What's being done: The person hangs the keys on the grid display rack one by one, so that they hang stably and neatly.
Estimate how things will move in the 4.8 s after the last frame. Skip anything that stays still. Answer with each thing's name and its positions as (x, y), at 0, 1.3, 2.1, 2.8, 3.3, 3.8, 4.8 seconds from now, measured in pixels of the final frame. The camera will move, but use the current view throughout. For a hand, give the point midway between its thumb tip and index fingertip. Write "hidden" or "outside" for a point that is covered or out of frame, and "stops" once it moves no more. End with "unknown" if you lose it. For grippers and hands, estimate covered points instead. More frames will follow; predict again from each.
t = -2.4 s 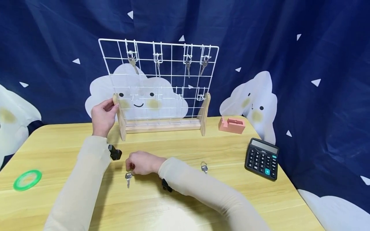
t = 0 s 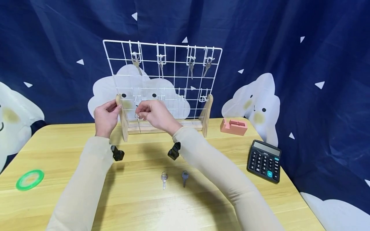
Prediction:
silver key on a ring: (139, 122) (137, 108) (137, 104) stops
silver key on a ring: (164, 179) (164, 179) (164, 179) (164, 179) (164, 179) (164, 179) (165, 167)
right hand: (136, 115) (135, 101) (151, 124) (166, 148) (165, 167) (162, 175) (163, 163)

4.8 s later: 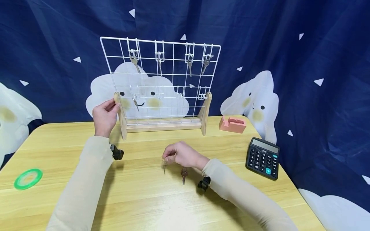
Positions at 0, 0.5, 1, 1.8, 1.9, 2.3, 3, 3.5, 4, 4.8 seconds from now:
silver key on a ring: (164, 165) (165, 152) (166, 140) (163, 125) (162, 122) (160, 110) (161, 105) stops
right hand: (162, 162) (164, 148) (165, 136) (162, 118) (161, 116) (159, 105) (160, 99) (163, 105) (169, 118) (180, 149)

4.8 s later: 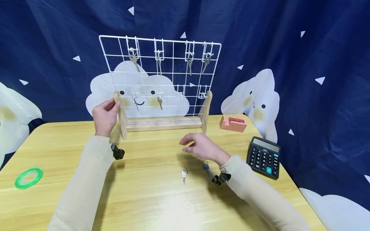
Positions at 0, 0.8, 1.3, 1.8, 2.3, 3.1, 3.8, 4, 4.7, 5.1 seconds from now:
small silver key on a ring: (184, 175) (184, 175) (184, 175) (184, 174) (184, 170) (184, 156) (184, 143) (184, 141) (181, 128) (182, 117)
right hand: (180, 149) (182, 171) (182, 171) (181, 168) (182, 163) (183, 151) (183, 140) (183, 137) (181, 123) (181, 113)

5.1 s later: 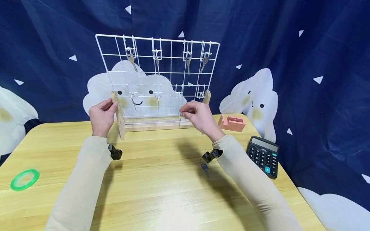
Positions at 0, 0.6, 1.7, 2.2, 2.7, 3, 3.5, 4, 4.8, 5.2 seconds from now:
small silver key on a ring: (180, 117) (181, 106) (180, 101) stops
right hand: (179, 113) (181, 101) (182, 99) (185, 105) (192, 120) (197, 130) (203, 150) (202, 161) stops

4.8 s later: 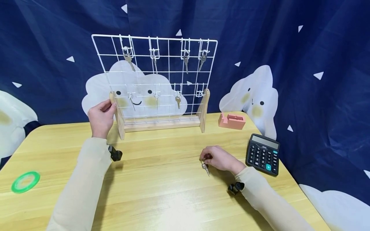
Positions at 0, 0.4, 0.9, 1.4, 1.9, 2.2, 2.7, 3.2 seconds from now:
dark metal key on a ring: (205, 167) (206, 167) (203, 159) (201, 149) (204, 136) (204, 128) (203, 113) hidden
right hand: (202, 162) (202, 161) (202, 154) (201, 145) (204, 130) (205, 120) (204, 106) unknown

